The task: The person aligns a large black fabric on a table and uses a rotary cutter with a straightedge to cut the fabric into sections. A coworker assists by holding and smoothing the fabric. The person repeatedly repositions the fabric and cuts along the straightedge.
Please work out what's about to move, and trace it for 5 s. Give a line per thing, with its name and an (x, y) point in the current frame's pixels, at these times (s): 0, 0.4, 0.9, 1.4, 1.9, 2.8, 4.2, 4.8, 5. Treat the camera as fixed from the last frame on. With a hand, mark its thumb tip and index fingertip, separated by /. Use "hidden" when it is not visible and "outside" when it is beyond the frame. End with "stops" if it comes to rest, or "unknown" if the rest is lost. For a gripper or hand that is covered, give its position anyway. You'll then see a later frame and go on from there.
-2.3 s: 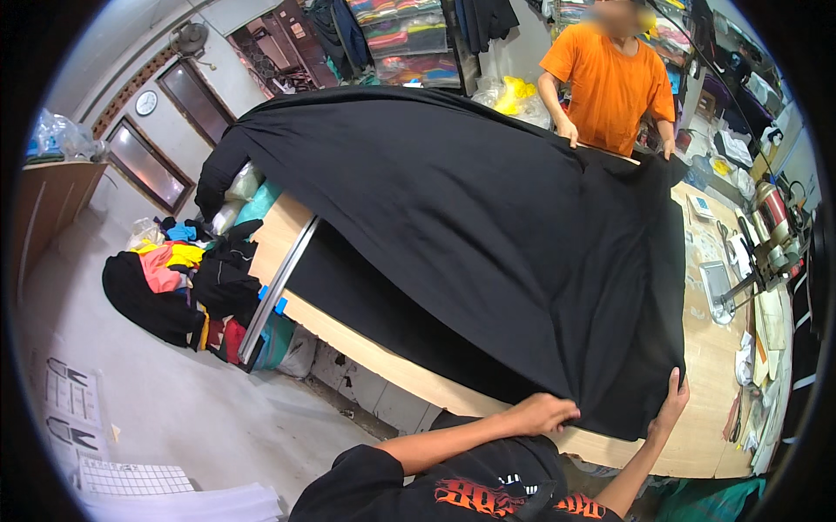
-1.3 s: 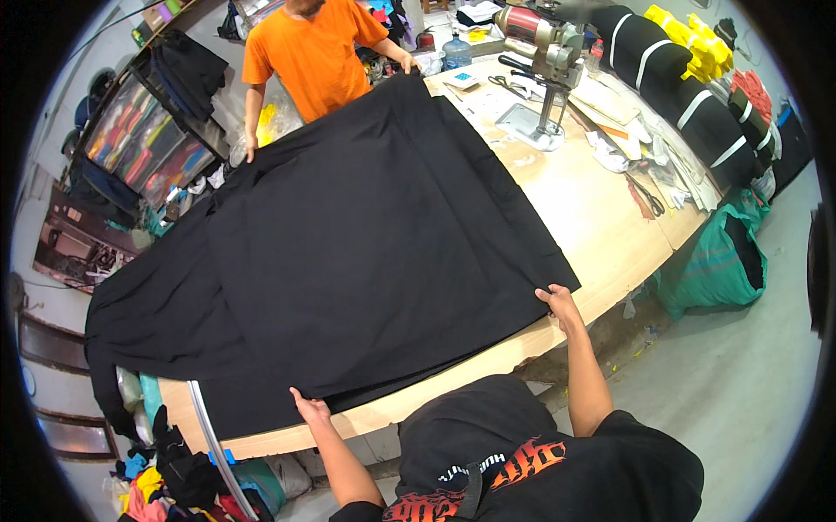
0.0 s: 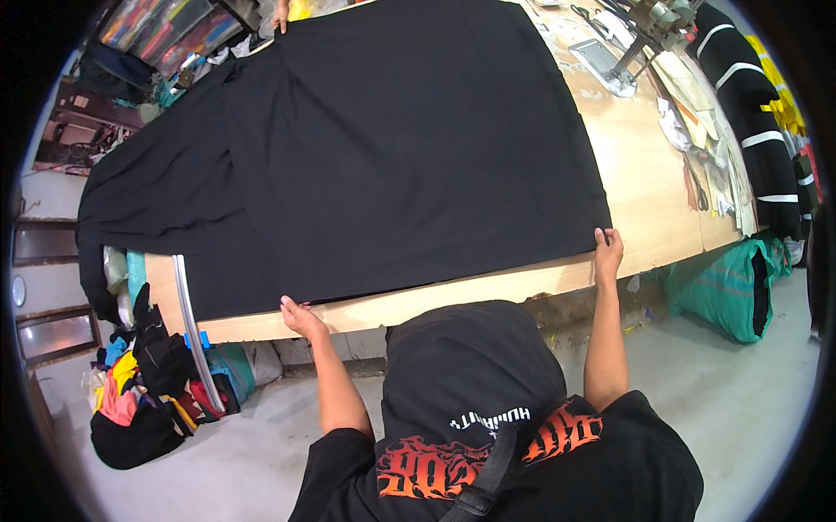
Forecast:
large black fabric: (385, 163) (382, 167) (385, 164) (368, 170) (394, 145) (398, 135) (286, 179) (284, 199) (281, 193)
left hand: (284, 299)/(298, 298) (295, 299)/(309, 302) (291, 294)/(298, 295) (305, 297)/(299, 302) (352, 261)/(334, 255) (395, 246)/(382, 225) (215, 225)/(226, 229) (161, 310)/(172, 316) (179, 308)/(191, 312)
right hand: (597, 229)/(601, 232) (595, 234)/(597, 238) (596, 237)/(597, 245) (595, 238)/(598, 243) (524, 217)/(530, 202) (569, 210)/(583, 193) (319, 303)/(320, 272) (326, 303)/(317, 272) (328, 303)/(318, 272)

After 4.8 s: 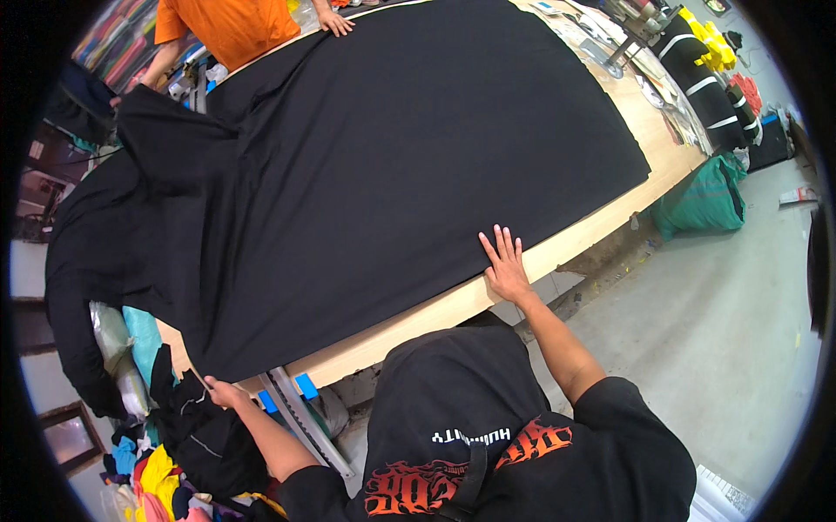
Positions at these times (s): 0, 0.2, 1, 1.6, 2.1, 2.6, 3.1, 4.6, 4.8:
large black fabric: (366, 189) (357, 185) (319, 198) (316, 206) (317, 208) (320, 205) (316, 197) (315, 184) (315, 184)
left hand: (204, 374)/(218, 380) (228, 364)/(243, 368) (243, 367)/(259, 378) (240, 370)/(256, 376) (238, 371)/(254, 375) (245, 370)/(256, 375) (248, 369)/(259, 374) (468, 289)/(470, 281) (475, 299)/(475, 294)
right hand: (490, 268)/(483, 233) (492, 268)/(481, 235) (497, 266)/(482, 236) (499, 265)/(483, 236) (500, 264)/(484, 235) (501, 263)/(484, 236) (498, 266)/(485, 239) (538, 320)/(535, 315) (543, 302)/(540, 301)

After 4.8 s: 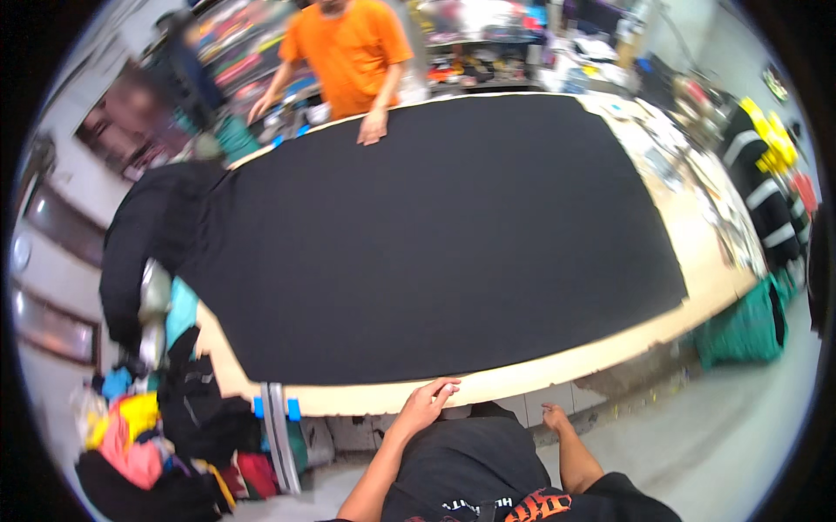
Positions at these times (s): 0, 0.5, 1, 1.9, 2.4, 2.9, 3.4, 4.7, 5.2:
large black fabric: (411, 241) (411, 241) (411, 241) (411, 241) (411, 241) (411, 241) (411, 241) (164, 263) (337, 202)
rotary fabric cutter: hidden (270, 111) (270, 111) (223, 389) (215, 301) (142, 204) (142, 204) hidden hidden
long metal straightedge: (277, 431) (277, 431) (277, 431) (277, 431) (277, 431) (277, 431) (283, 294) (581, 280) (581, 280)
left hand: (449, 387)/(455, 382) (385, 389)/(391, 384) (287, 375)/(295, 370) (258, 430)/(271, 429) (236, 327)/(249, 321) (297, 338)/(303, 325) (277, 443)/(292, 455) (234, 293)/(250, 285) (533, 329)/(536, 331)
right hand: (543, 411)/(542, 408) (533, 389)/(534, 380) (464, 405)/(467, 399) (463, 409)/(468, 407) (458, 407)/(462, 401) (504, 407)/(516, 399) (335, 320)/(336, 301) (539, 363)/(547, 348) (524, 309)/(504, 316)

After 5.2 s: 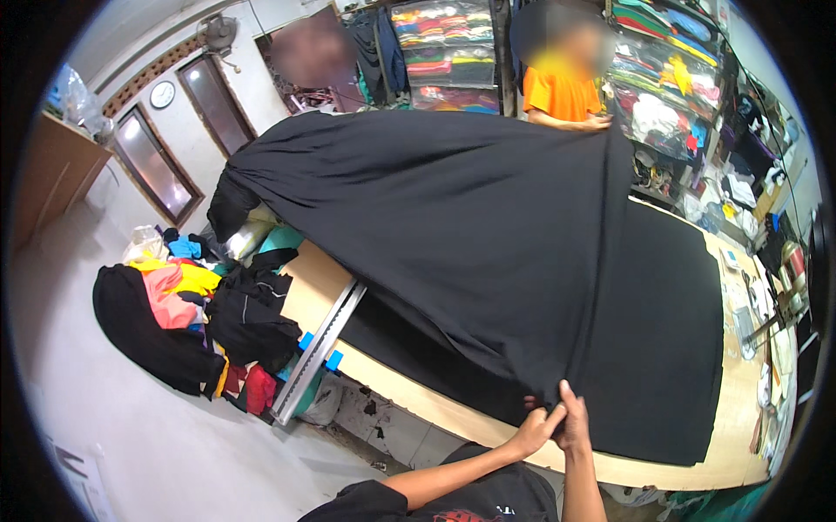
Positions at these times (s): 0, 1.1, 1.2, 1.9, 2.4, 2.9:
large black fabric: (470, 228) (718, 341) (729, 342) (691, 336) (694, 336) (742, 354)
left hand: (562, 406)/(563, 412) (620, 410)/(603, 426) (636, 418)/(617, 430) (543, 383)/(540, 384) (531, 331)/(526, 331) (543, 387)/(519, 368)
right hand: (565, 386)/(546, 386) (676, 439)/(669, 443) (690, 430)/(683, 434) (680, 444)/(682, 445) (688, 448)/(691, 448) (728, 437)/(723, 442)

